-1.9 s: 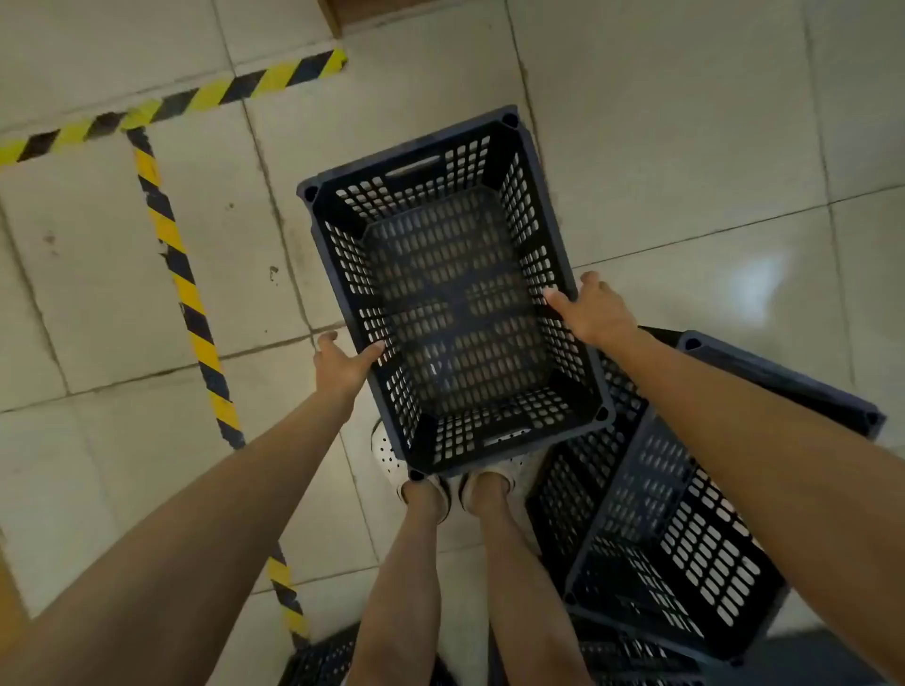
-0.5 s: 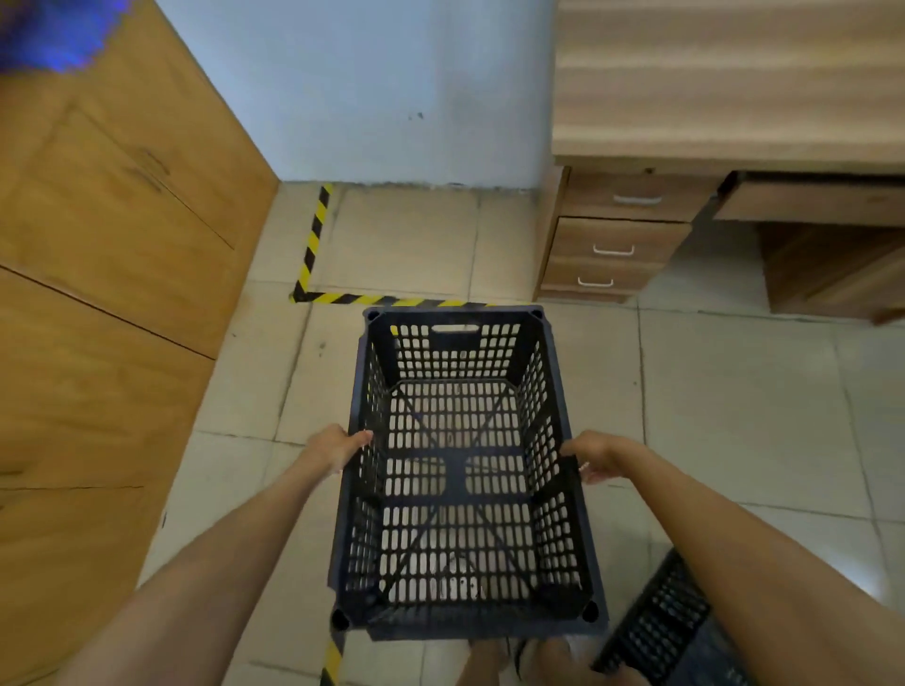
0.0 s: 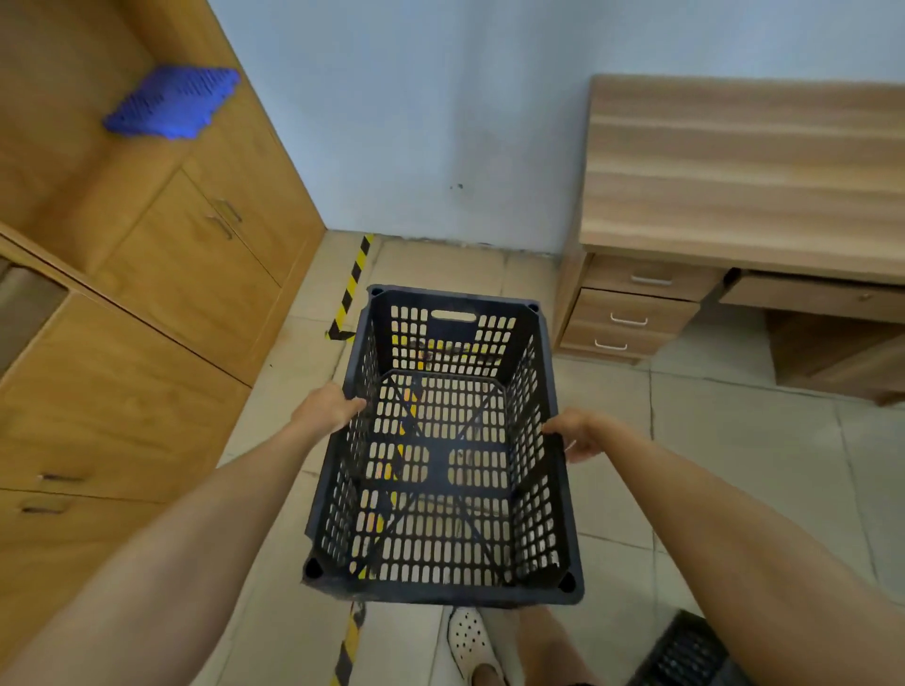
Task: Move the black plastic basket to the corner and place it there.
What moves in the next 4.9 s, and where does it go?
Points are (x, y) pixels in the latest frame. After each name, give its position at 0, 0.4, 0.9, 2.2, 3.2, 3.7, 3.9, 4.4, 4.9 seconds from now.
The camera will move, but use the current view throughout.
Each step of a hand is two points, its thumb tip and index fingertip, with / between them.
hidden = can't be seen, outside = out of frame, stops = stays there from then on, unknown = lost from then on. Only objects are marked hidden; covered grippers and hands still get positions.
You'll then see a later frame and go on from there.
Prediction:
black plastic basket: (441, 453) (426, 371) (395, 286) (429, 260) (450, 279) stops
left hand: (363, 401)/(340, 412) (364, 281)/(343, 308) (329, 198)/(309, 214) (384, 189)/(369, 211) (402, 242)/(398, 243) (410, 239)/(402, 245) (415, 226)/(413, 224) (414, 154)/(420, 152) (398, 72)/(414, 71)
right hand: (546, 432)/(550, 440) (529, 326)/(533, 338) (464, 227)/(469, 229) (467, 218)/(472, 229) (487, 255)/(492, 262) (481, 251)/(488, 258) (475, 230)/(481, 235) (462, 152)/(464, 160) (448, 97)/(454, 103)

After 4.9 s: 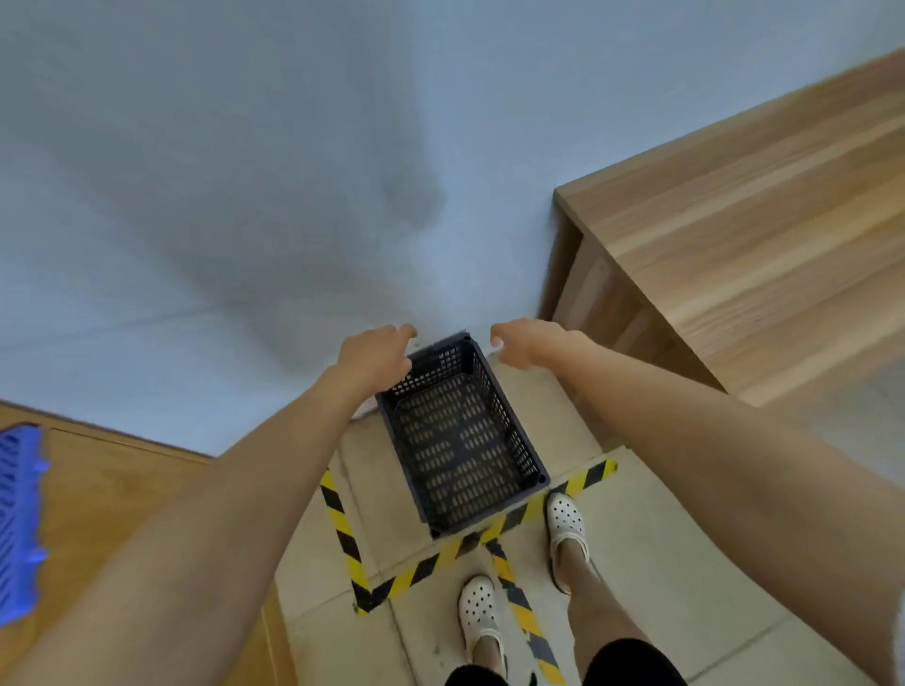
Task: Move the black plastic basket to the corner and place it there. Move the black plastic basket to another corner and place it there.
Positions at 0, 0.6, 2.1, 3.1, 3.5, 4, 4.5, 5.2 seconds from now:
left hand: (403, 350)/(413, 327) (650, 362)/(659, 341) outside outside outside outside outside outside
right hand: (501, 348)/(497, 341) (806, 422)/(780, 397) outside outside outside outside outside outside

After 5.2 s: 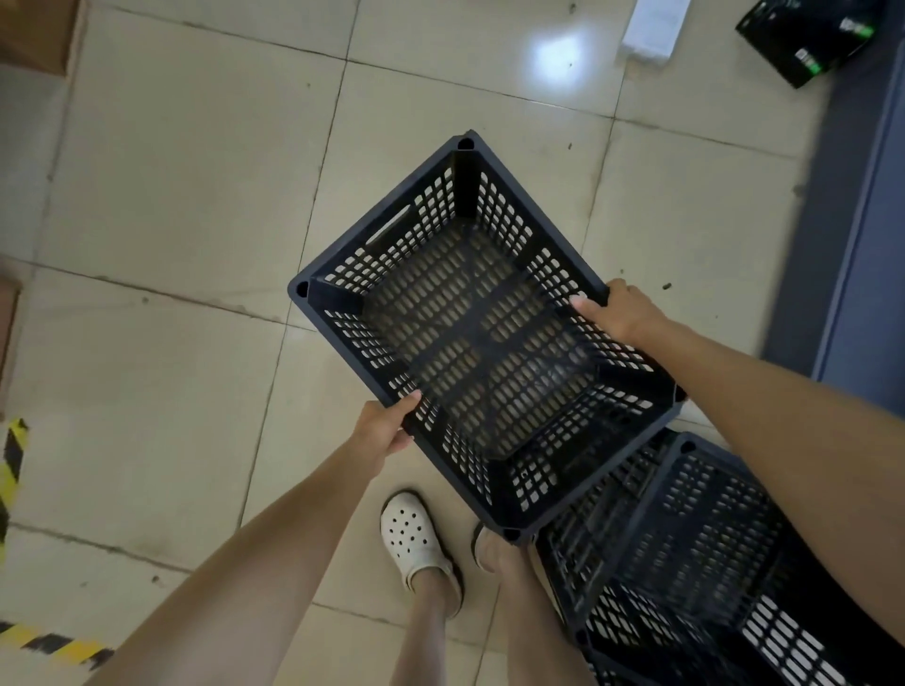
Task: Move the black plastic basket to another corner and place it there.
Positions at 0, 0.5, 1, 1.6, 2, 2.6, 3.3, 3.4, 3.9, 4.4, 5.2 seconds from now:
black plastic basket: (484, 339) (439, 361) (321, 471) outside outside outside outside outside outside outside outside
left hand: (420, 394)/(412, 403) (333, 408)/(327, 430) (65, 589)/(55, 585) outside unknown
right hand: (571, 296)/(609, 291) (495, 285)/(552, 287) (398, 427)/(413, 447) outside unknown

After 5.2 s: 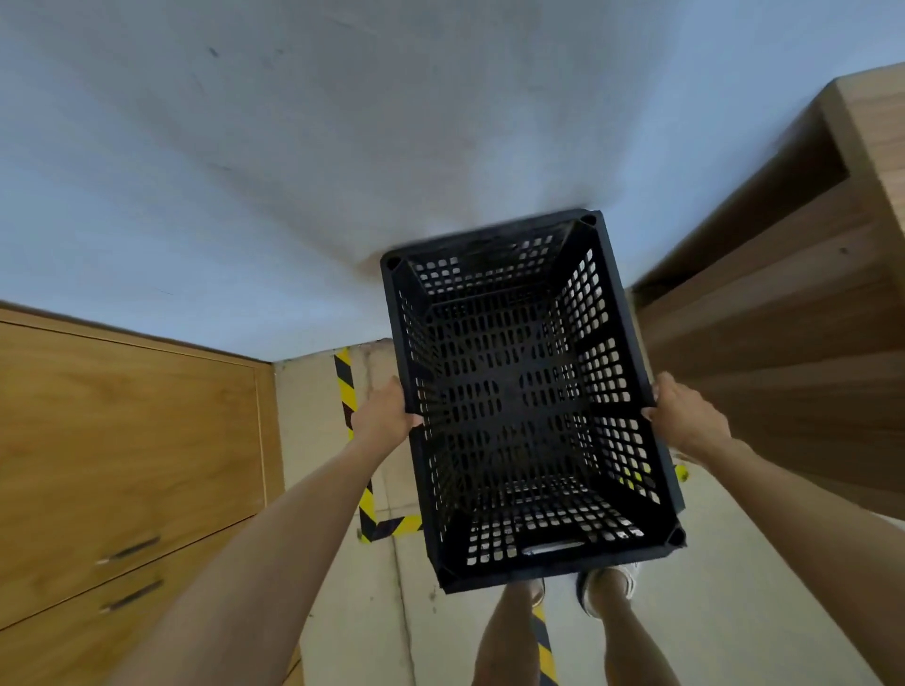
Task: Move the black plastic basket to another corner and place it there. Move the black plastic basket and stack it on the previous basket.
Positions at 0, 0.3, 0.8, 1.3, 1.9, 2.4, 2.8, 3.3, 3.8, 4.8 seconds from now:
black plastic basket: (516, 403) (517, 401) (539, 411) stops
left hand: (414, 413)/(400, 396) (417, 415)/(398, 397) (540, 364)/(549, 327) outside unknown
right hand: (644, 406)/(658, 401) (650, 414)/(658, 399) (747, 404)/(736, 366) outside unknown

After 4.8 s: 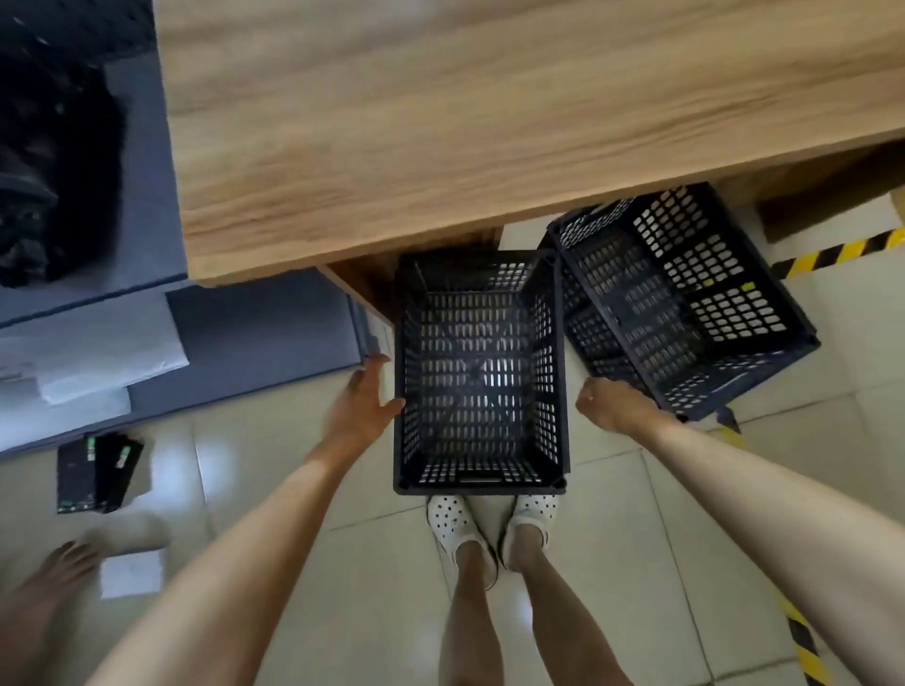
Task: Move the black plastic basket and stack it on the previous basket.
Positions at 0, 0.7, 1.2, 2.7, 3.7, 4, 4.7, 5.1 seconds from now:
black plastic basket: (478, 371) (478, 368) (484, 397) outside outside outside hidden hidden
left hand: (403, 396)/(385, 356) (433, 397)/(388, 372) (412, 392)/(394, 410) (757, 623)/(667, 598) outside outside unknown
right hand: (584, 395)/(585, 397) (538, 380)/(554, 377) (559, 374)/(574, 382) outside outside outside unknown

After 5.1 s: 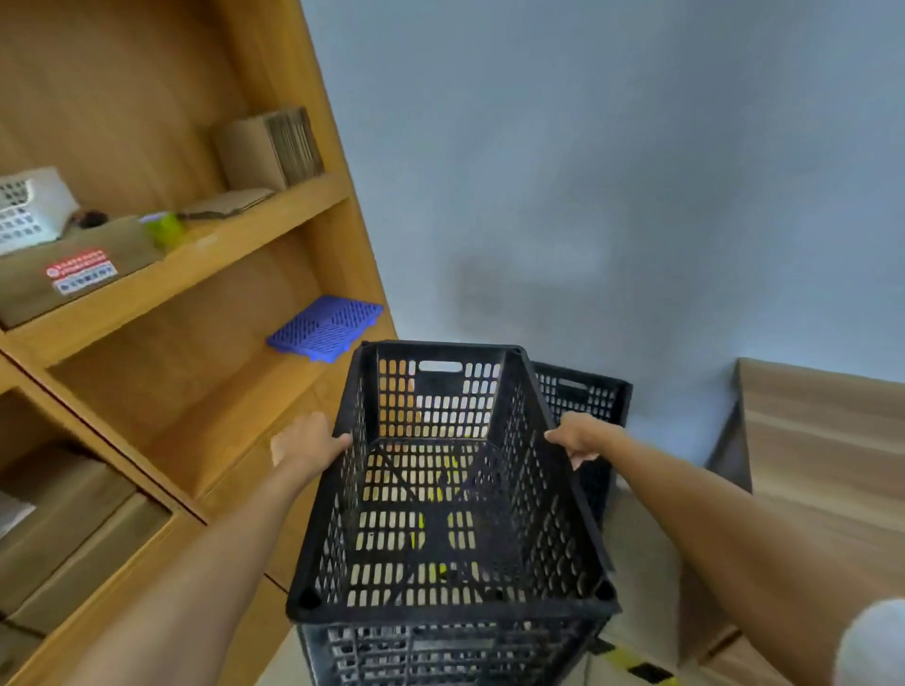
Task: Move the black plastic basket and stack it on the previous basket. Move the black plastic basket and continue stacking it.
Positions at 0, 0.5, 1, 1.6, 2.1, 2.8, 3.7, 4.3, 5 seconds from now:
black plastic basket: (441, 509) (539, 390) (542, 344) (552, 350) (560, 358) (520, 365) hidden hidden hidden
left hand: (349, 434)/(326, 448) (486, 341)/(468, 340) (496, 332)/(480, 325) (487, 352)/(476, 346) (469, 402)/(450, 383) (302, 569)/(293, 546) outside unknown
right hand: (548, 430)/(568, 449) (644, 417)/(657, 417) (622, 377)/(643, 374) (622, 380)/(634, 374) (605, 370)/(598, 337) (378, 449)/(365, 443) outside outside unknown

